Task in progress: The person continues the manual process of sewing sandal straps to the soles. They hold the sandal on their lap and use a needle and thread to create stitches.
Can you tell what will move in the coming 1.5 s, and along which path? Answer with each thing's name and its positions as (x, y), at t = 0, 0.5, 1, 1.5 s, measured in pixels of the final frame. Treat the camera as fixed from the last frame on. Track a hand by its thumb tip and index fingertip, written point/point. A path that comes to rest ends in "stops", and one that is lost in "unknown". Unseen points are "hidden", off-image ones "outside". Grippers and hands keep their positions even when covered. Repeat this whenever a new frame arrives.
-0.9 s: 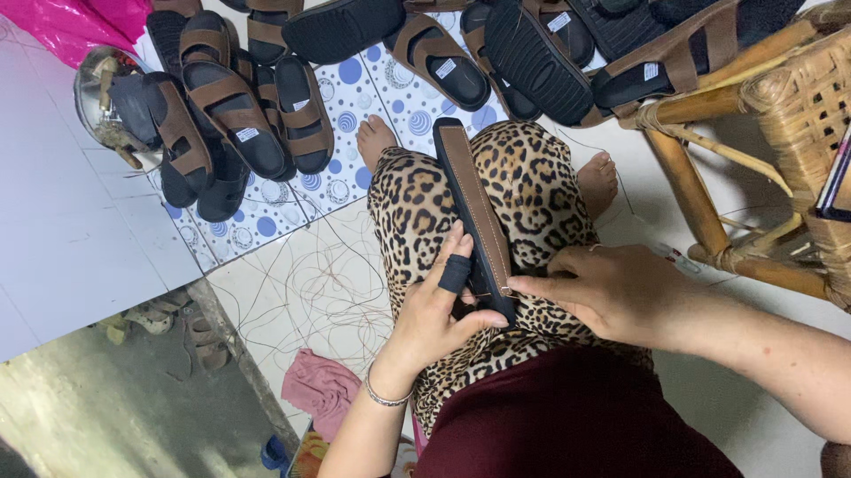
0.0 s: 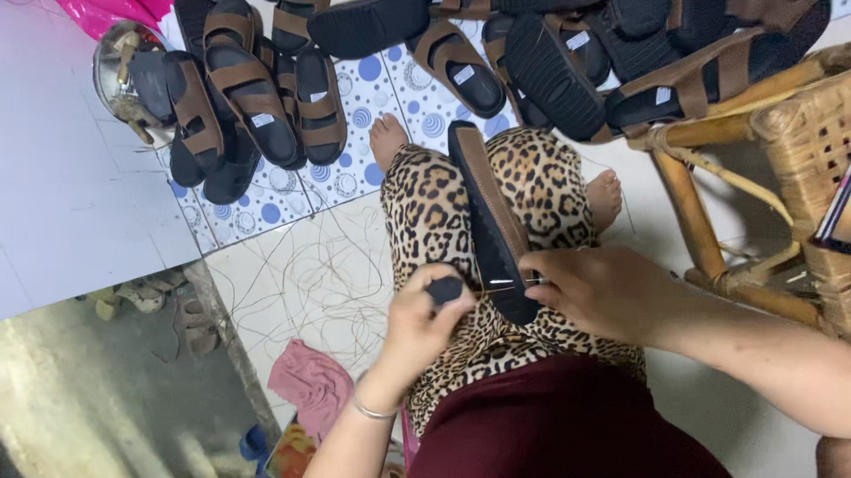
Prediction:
needle with tan thread: (497, 283) (480, 278) (517, 323) (479, 307)
left hand: (470, 308)/(459, 304) (465, 293)/(461, 279) (536, 391)/(523, 388) (485, 344)/(492, 365)
right hand: (534, 293)/(522, 265) (656, 320)/(594, 271) (533, 327)/(505, 317) (819, 144)/(843, 126)

